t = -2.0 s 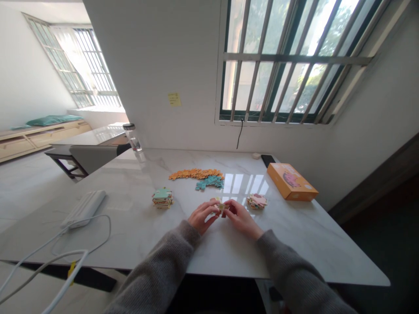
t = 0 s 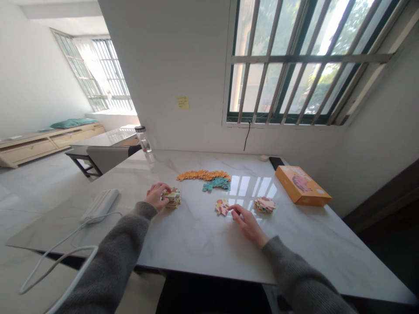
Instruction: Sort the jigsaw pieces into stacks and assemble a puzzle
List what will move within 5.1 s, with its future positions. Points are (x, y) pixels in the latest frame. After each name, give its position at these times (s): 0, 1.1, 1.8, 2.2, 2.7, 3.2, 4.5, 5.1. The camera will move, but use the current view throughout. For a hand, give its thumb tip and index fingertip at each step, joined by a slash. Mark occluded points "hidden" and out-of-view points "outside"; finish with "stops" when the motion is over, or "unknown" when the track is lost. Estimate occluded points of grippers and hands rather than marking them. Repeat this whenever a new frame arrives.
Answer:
pink and yellow jigsaw pieces: (222, 208) (224, 208) (228, 214) (190, 193) (172, 191) (171, 191) (171, 191) hidden
cream and brown jigsaw pieces: hidden hidden hidden (223, 205) (223, 205) (223, 205) (230, 211) (172, 189)
left hand: (165, 198)/(170, 193) (221, 217)/(223, 209) (219, 222)/(228, 216) (185, 203)/(190, 197) (165, 199)/(170, 192) (219, 214)/(219, 204) (225, 220)/(230, 212) (169, 196)/(172, 190)
right hand: (232, 211)/(228, 212) (234, 210)/(230, 205) (235, 206)/(232, 200) (236, 208)/(232, 202) (233, 211)/(228, 204) (234, 214)/(228, 211) (235, 207)/(232, 205) (235, 210)/(230, 207)

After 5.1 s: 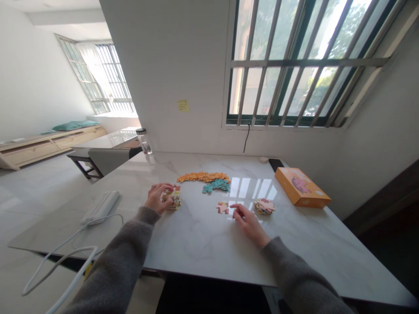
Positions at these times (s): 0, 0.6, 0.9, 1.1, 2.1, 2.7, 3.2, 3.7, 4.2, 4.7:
peach and red jigsaw pieces: (223, 208) (223, 208) (224, 208) (225, 212) (228, 212) (229, 210) (202, 202) (172, 191) stops
left hand: (169, 197)/(173, 192) (197, 206)/(202, 202) (221, 215)/(224, 207) (223, 217)/(224, 210) (224, 217)/(232, 210) (224, 217)/(231, 210) (194, 211)/(200, 204) (167, 198)/(170, 194) (206, 207)/(211, 196) (213, 195)/(214, 186)
right hand: (234, 212)/(230, 209) (234, 212)/(229, 209) (234, 214)/(229, 210) (235, 213)/(229, 210) (229, 215)/(232, 220) (231, 212)/(232, 216) (234, 210)/(231, 210) (233, 212)/(230, 209) (233, 214)/(228, 211) (229, 210)/(224, 202)

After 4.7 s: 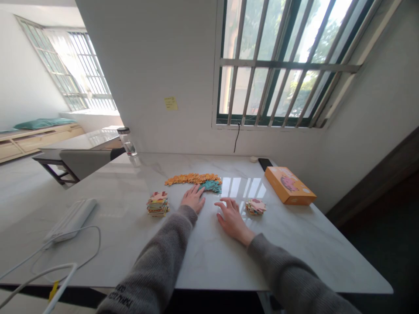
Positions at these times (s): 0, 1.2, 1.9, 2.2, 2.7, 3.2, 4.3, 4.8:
bunch of teal-backed jigsaw pieces: (210, 187) (202, 191) (205, 198) (209, 200) (210, 202) (207, 204) (213, 206) (214, 207)
left hand: (203, 198)/(205, 188) (198, 199)/(198, 192) (202, 196)/(202, 193) (211, 205)/(209, 195) (210, 208)/(212, 196) (208, 213)/(207, 197) (211, 215)/(211, 198) (209, 210)/(212, 202)
right hand: (220, 213)/(215, 205) (205, 192)/(204, 191) (209, 200)/(204, 199) (217, 195)/(212, 192) (216, 195)/(212, 193) (212, 207)/(206, 196) (218, 201)/(216, 200) (218, 212)/(216, 201)

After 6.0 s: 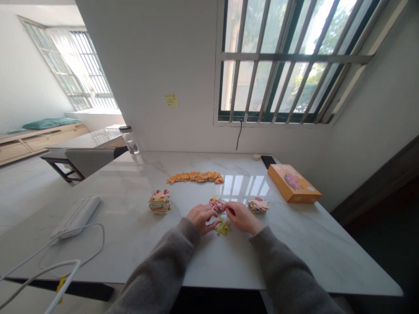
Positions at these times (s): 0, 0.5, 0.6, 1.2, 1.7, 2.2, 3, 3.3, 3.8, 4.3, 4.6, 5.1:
yellow-green jigsaw pieces: (223, 228) (221, 227) (220, 226) (223, 211) (220, 206) (256, 199) (259, 202) (259, 202) (259, 202) hidden hidden hidden
orange patterned jigsaw pieces: hidden hidden hidden hidden hidden hidden hidden (215, 200) (214, 201) (246, 193) (257, 200) (253, 201)
left hand: (218, 220)/(217, 219) (220, 235)/(221, 220) (220, 236)/(219, 220) (218, 222)/(217, 209) (215, 215)/(215, 211) (214, 217)/(219, 207) (209, 211)/(213, 207) (210, 211)/(213, 206) (212, 205)/(211, 199) (213, 209)/(214, 202) (210, 209)/(211, 199) (210, 210)/(214, 204)
right hand: (228, 210)/(223, 214) (227, 219)/(220, 223) (227, 218)/(221, 221) (223, 207)/(228, 213) (221, 214)/(218, 203) (258, 202)/(261, 198) (221, 211)/(221, 206) (223, 207)/(223, 205) (223, 214)/(218, 205) (251, 198)/(249, 194) (264, 202)/(263, 199) (250, 208)/(250, 189)

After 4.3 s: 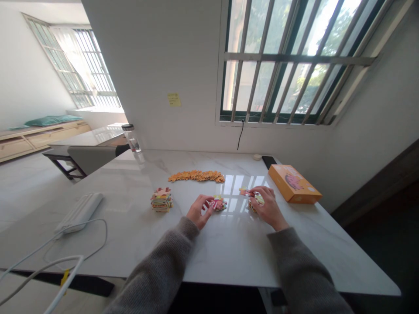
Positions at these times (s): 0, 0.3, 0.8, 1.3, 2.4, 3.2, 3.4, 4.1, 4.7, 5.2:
orange patterned jigsaw pieces: (247, 192) (257, 200) (254, 200) (252, 199) (258, 201) (258, 201) (258, 201) hidden hidden hidden
pink striped jigsaw pieces: (218, 203) (218, 203) (218, 203) (218, 203) (217, 202) (217, 202) (217, 201) (258, 200) stops
right hand: (252, 197)/(250, 194) (264, 201)/(264, 199) (250, 208)/(250, 189) (253, 211)/(248, 200) (219, 208)/(219, 201) (223, 210)/(220, 202) (225, 208)/(222, 200) (262, 202)/(261, 199) (221, 207)/(218, 203) (226, 208)/(220, 205)

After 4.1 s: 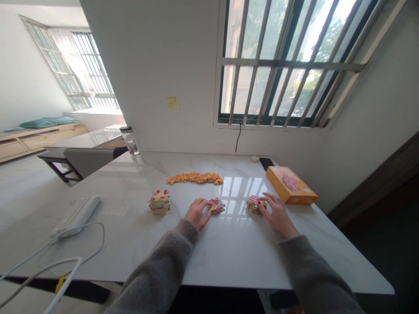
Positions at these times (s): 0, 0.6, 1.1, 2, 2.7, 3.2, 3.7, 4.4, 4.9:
red and white jigsaw pieces: hidden (216, 205) (215, 207) (214, 209) (160, 194) stops
pink and red jigsaw pieces: hidden hidden hidden hidden (216, 204) (216, 204) (216, 204) (220, 205) (227, 201)
left hand: (209, 211)/(213, 207) (215, 210)/(214, 206) (215, 215)/(216, 206) (208, 216)/(215, 207) (153, 202)/(158, 196) (208, 211)/(209, 204) (213, 210)/(214, 204) (218, 216)/(221, 207) (214, 211)/(217, 203)
right hand: (260, 204)/(259, 200) (219, 208)/(216, 205) (225, 210)/(218, 207) (226, 203)/(225, 195) (224, 208)/(220, 201) (228, 206)/(222, 204) (229, 203)/(224, 199) (225, 204)/(222, 199) (232, 207)/(229, 198)

